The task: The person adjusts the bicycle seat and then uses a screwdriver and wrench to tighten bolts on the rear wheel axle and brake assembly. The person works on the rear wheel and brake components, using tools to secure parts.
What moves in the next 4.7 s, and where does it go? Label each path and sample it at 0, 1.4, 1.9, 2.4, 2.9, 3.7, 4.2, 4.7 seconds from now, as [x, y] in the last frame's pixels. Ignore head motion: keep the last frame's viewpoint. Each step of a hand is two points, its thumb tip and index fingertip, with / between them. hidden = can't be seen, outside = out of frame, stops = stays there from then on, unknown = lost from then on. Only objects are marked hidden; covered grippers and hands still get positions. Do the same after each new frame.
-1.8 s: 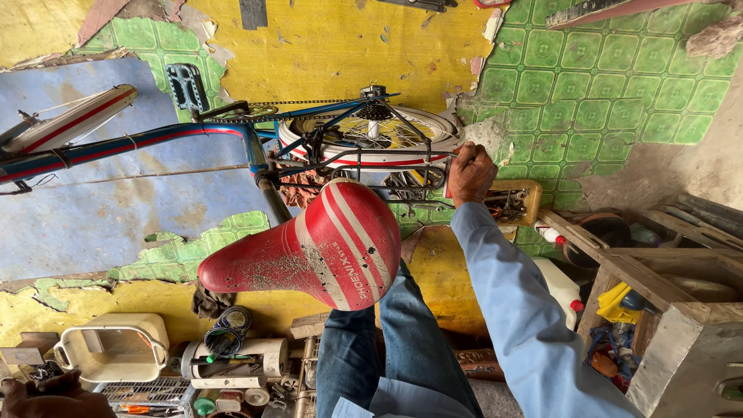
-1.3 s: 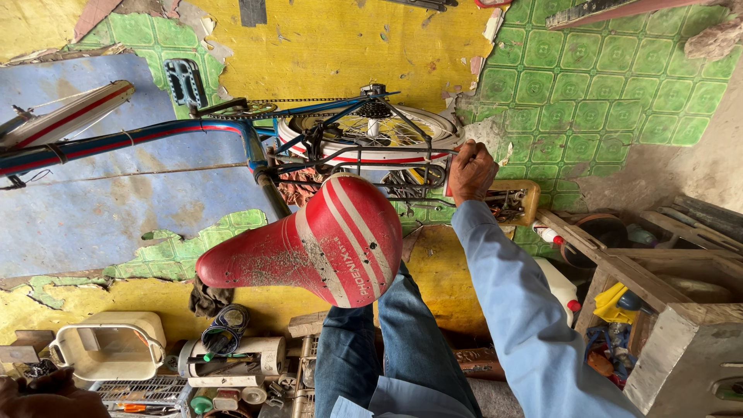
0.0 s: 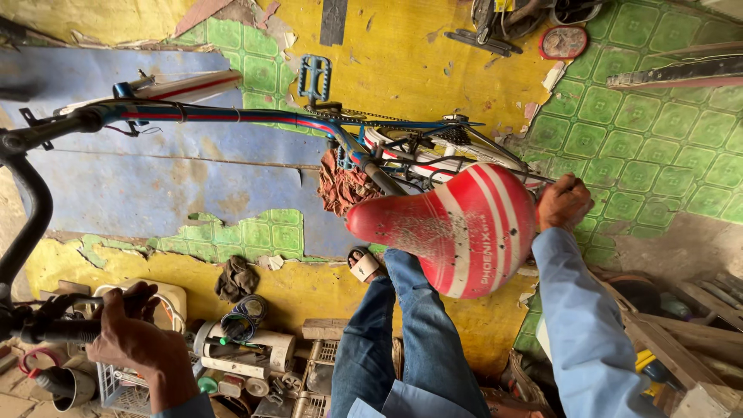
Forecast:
blue bicycle with red saddle: [346, 142] [319, 128] [303, 112] [272, 103] [292, 78] [291, 80] [279, 53] [286, 46]
right hand: [573, 173]/[559, 188] [526, 179]/[515, 193] [508, 171]/[499, 186] [498, 154]/[499, 186] [513, 85]/[506, 123] [514, 92]/[508, 121] [511, 92]/[507, 123] [507, 91]/[507, 130]

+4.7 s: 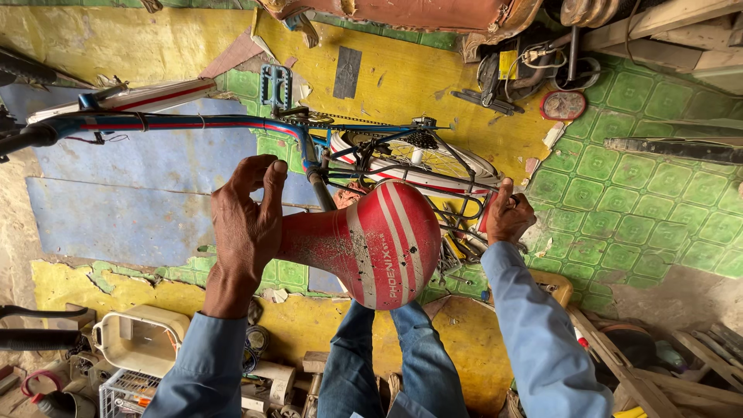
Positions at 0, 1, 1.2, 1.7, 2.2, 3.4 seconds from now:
blue bicycle with red saddle: [308, 151] [317, 153] [318, 154] [317, 149] [316, 151] [325, 180]
left hand: [282, 162]/[277, 160] [281, 167]/[276, 173] [281, 168]/[275, 173] [279, 167]/[275, 172] [279, 168]/[275, 172] [289, 174]/[285, 176]

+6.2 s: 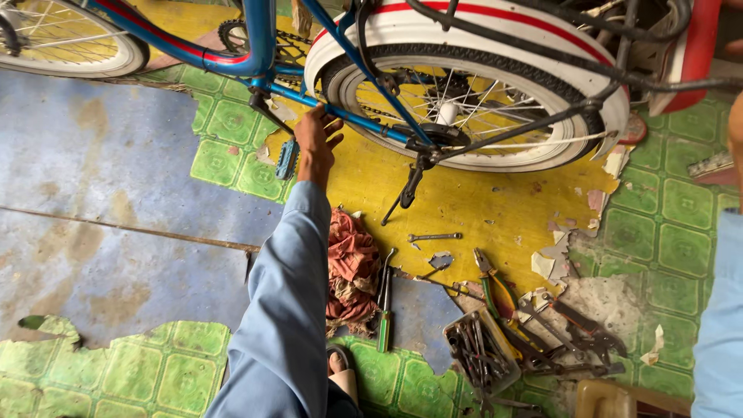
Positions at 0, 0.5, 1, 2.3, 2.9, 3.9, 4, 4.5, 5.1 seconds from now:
left hand: [319, 101]/[328, 106] [325, 95]/[334, 106] [313, 91]/[320, 94] [283, 98]/[286, 91] [278, 87]/[287, 80] [359, 118]/[358, 131] [367, 126]/[365, 134] [388, 150]/[377, 152] [421, 173]/[420, 162]

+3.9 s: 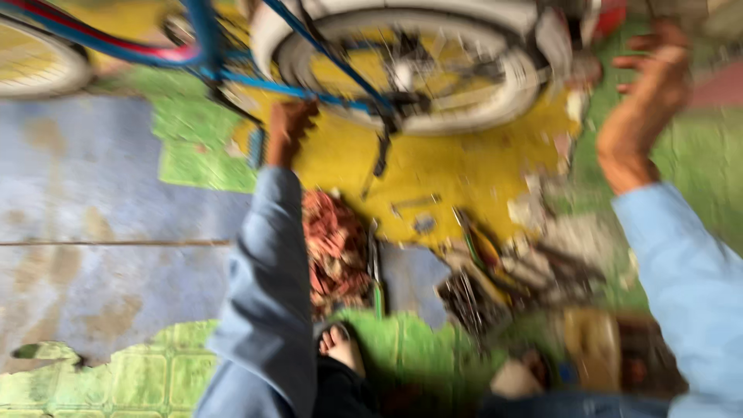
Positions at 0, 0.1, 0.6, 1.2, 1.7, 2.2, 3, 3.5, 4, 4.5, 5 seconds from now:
left hand: [320, 92]/[322, 106] [329, 99]/[329, 108] [354, 120]/[344, 125] [389, 138]/[387, 128] [390, 136]/[392, 132] [391, 137]/[389, 127] [398, 150]/[385, 121] [392, 151]/[385, 124] [343, 131]/[340, 104] [359, 128]/[344, 101] [359, 129]/[348, 102]
right hand: [650, 59]/[636, 30] [599, 82]/[592, 79] [492, 277]/[502, 270] [477, 280]/[491, 279] [476, 280]/[488, 276] [474, 281]/[488, 278] [476, 279]/[491, 276] [476, 278]/[494, 276] [481, 279]/[497, 278] [484, 280]/[503, 278] [487, 279]/[498, 271]

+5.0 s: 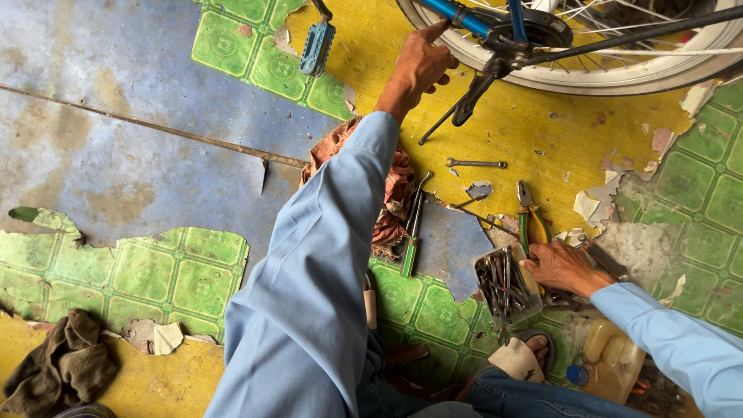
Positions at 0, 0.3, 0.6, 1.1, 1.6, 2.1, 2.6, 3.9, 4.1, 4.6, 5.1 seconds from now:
green-handled screwdriver: [412, 242] [412, 242] [412, 242] [412, 242] [412, 242] [412, 242] [409, 244] [419, 103] [417, 104] stops
left hand: [448, 61]/[445, 21] [437, 46]/[443, 23] [439, 45]/[439, 20] [438, 33]/[436, 37] [440, 33]/[436, 40] [448, 32]/[445, 39] [436, 79]/[434, 77] [440, 47]/[446, 36] [440, 46]/[445, 35] [444, 45]/[447, 38] [445, 40]/[448, 32]
right hand: [524, 264]/[536, 258] [523, 264]/[538, 259] [521, 264]/[535, 258] [516, 266]/[534, 264] [523, 252]/[540, 256] [485, 186]/[490, 188] [395, 237]/[415, 237] [417, 101]/[420, 97] [419, 102]/[419, 97] [416, 101]/[417, 95] [407, 117]/[394, 112]

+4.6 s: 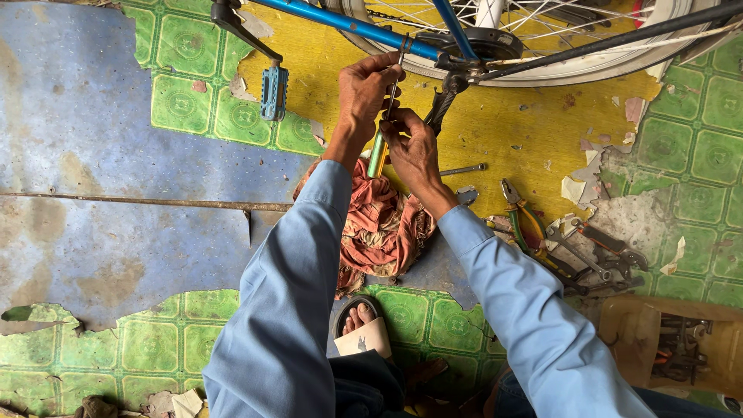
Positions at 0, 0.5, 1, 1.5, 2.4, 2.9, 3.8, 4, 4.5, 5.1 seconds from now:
left hand: [399, 66]/[401, 57] [400, 60]/[401, 51] [399, 56]/[403, 51] [399, 57]/[406, 52] [384, 43]/[392, 45] [384, 46]/[391, 49] [388, 53]/[391, 45] [402, 58]/[394, 36] [397, 54]/[395, 35] [396, 52]/[392, 35]
right hand: [384, 125]/[383, 118] [378, 142]/[364, 139] [375, 145]/[381, 150] [391, 142]/[373, 147] [393, 133]/[373, 141] [384, 135]/[383, 141] [375, 124]/[381, 126] [386, 122]/[380, 124] [376, 142]/[376, 141] [381, 133]/[376, 130]

